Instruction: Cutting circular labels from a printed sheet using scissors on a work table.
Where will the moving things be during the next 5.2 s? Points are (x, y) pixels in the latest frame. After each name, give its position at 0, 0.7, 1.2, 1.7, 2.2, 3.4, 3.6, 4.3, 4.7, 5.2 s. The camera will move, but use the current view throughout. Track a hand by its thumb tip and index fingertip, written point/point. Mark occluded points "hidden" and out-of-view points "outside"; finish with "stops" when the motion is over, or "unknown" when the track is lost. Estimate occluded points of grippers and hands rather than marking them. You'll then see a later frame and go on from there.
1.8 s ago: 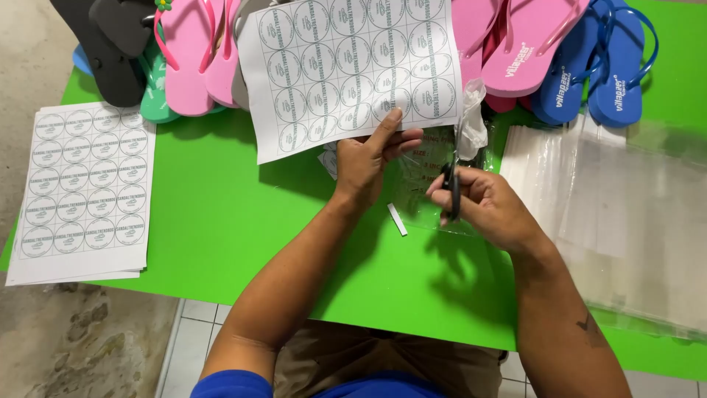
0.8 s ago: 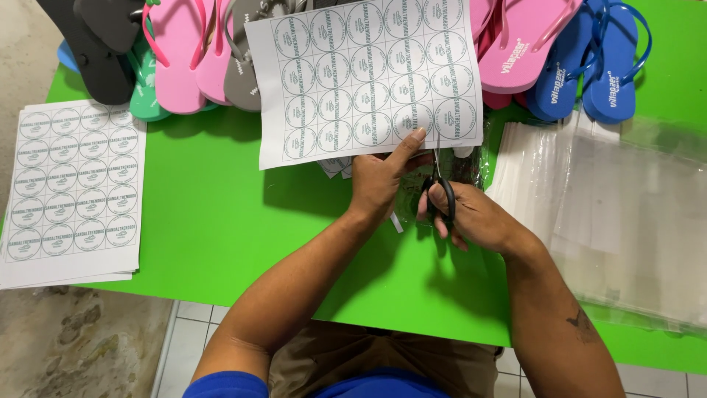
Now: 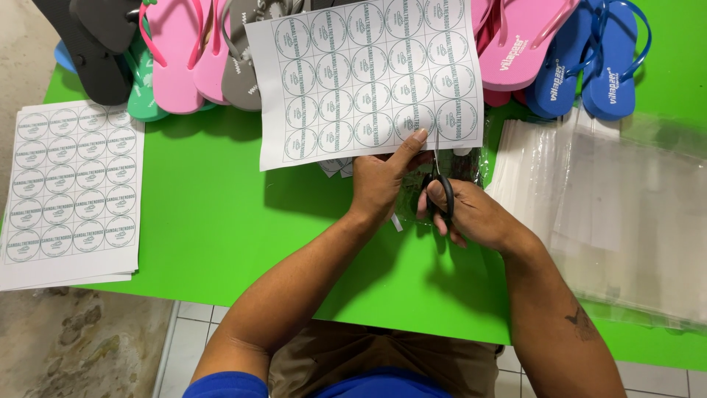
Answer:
left hand: (431, 130)/(422, 125) (428, 131)/(418, 124) (426, 132)/(416, 126) (424, 133)/(415, 127) (424, 133)/(414, 130) (414, 125)/(399, 120) (416, 129)/(399, 119) (425, 136)/(405, 122) stops

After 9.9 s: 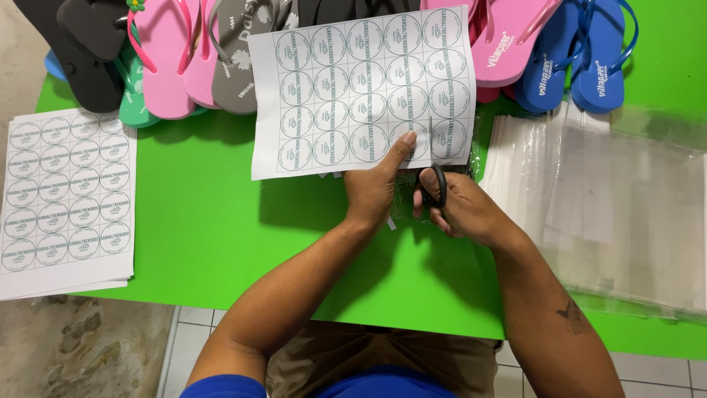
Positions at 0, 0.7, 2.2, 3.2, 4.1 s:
left hand: (415, 138)/(392, 125) (414, 136)/(390, 121) (418, 149)/(399, 138) (416, 141)/(398, 131) (403, 127)/(383, 119)
right hand: (421, 164)/(415, 206) (421, 165)/(416, 206) (425, 164)/(421, 204) (424, 162)/(421, 205) (415, 167)/(423, 221)

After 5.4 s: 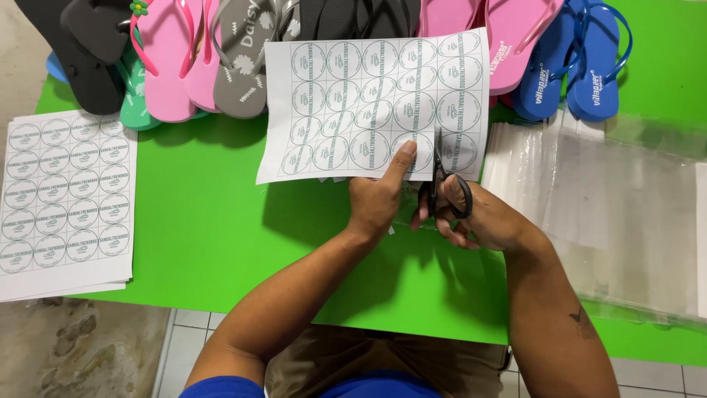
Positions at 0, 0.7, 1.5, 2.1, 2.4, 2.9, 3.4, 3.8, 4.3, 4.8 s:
printed sheet of circular labels: (377, 108) (359, 106) (368, 121) (377, 130) stops
black-handled scissors: (440, 175) (444, 193) (441, 188) (451, 179) (451, 179) (449, 176) (446, 175) stops
left hand: (417, 153)/(407, 156) (404, 149)/(395, 149) (412, 155)/(428, 194) (427, 164)/(435, 191) (422, 163)/(433, 191) (423, 159)/(432, 192) (420, 159)/(429, 196) stops
right hand: (452, 173)/(423, 215) (440, 193)/(453, 253) (438, 187)/(426, 226) (447, 177)/(434, 216) (447, 175)/(432, 217) (443, 172)/(433, 217) (440, 172)/(433, 218) (436, 168)/(431, 215) stops

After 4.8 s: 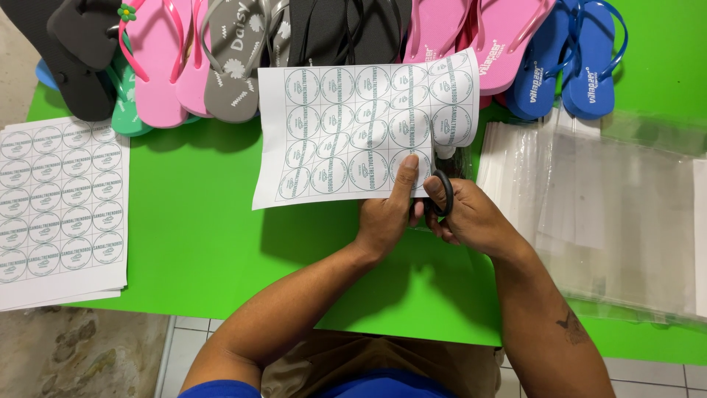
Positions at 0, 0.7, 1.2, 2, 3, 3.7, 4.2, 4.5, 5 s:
black-handled scissors: (437, 172) (451, 168) (438, 170) (446, 171) (444, 170) (444, 170) (439, 169) (432, 176) (414, 194)
left hand: (413, 159)/(425, 199) (381, 173)/(417, 225) (408, 157)/(407, 189) (411, 161)/(427, 196) (405, 166)/(419, 190) (410, 168)/(414, 189) (470, 278)/(434, 278) (434, 200)/(432, 208) (334, 62)/(336, 19)
right hand: (427, 172)/(424, 220) (439, 163)/(432, 212) (425, 172)/(423, 212) (437, 167)/(436, 215) (437, 169)/(430, 215) (437, 170)/(431, 215) (422, 170)/(442, 215) (420, 180)/(433, 211) (400, 220)/(427, 205)

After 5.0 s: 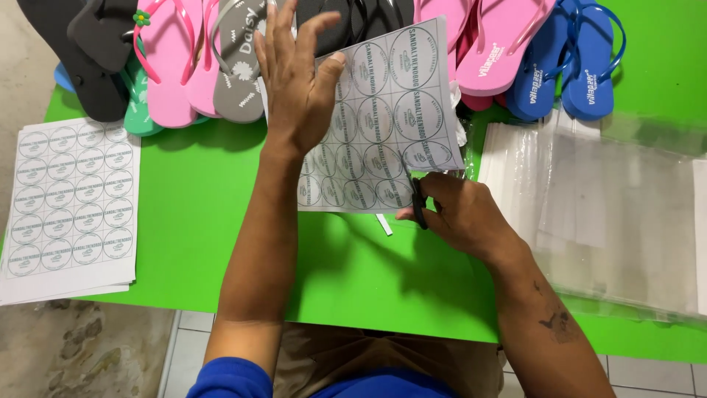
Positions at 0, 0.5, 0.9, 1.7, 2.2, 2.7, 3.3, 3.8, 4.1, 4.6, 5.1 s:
printed sheet of circular labels: (362, 127) (342, 140) (331, 152) (332, 163) (336, 163) (336, 161) (334, 162) (333, 162) (333, 162) (338, 167) (342, 167)
black-handled scissors: (415, 192) (403, 203) (400, 202) (398, 206) (401, 205) stops
left hand: (338, 63)/(340, 22) (339, 56)/(315, 72) (346, 78)/(329, 90) (356, 127)/(324, 133) (358, 129)/(331, 133) (357, 127)/(316, 132) (356, 127)/(322, 133) (351, 117)/(339, 126) (354, 125)/(308, 130) (359, 133)/(322, 138) (362, 134)/(343, 138)
right hand: (402, 218)/(428, 203) (391, 220)/(413, 235) (388, 214)/(392, 234) (388, 223)/(416, 237) (391, 221)/(419, 236) (392, 220)/(417, 236) (390, 219)/(420, 234) stops

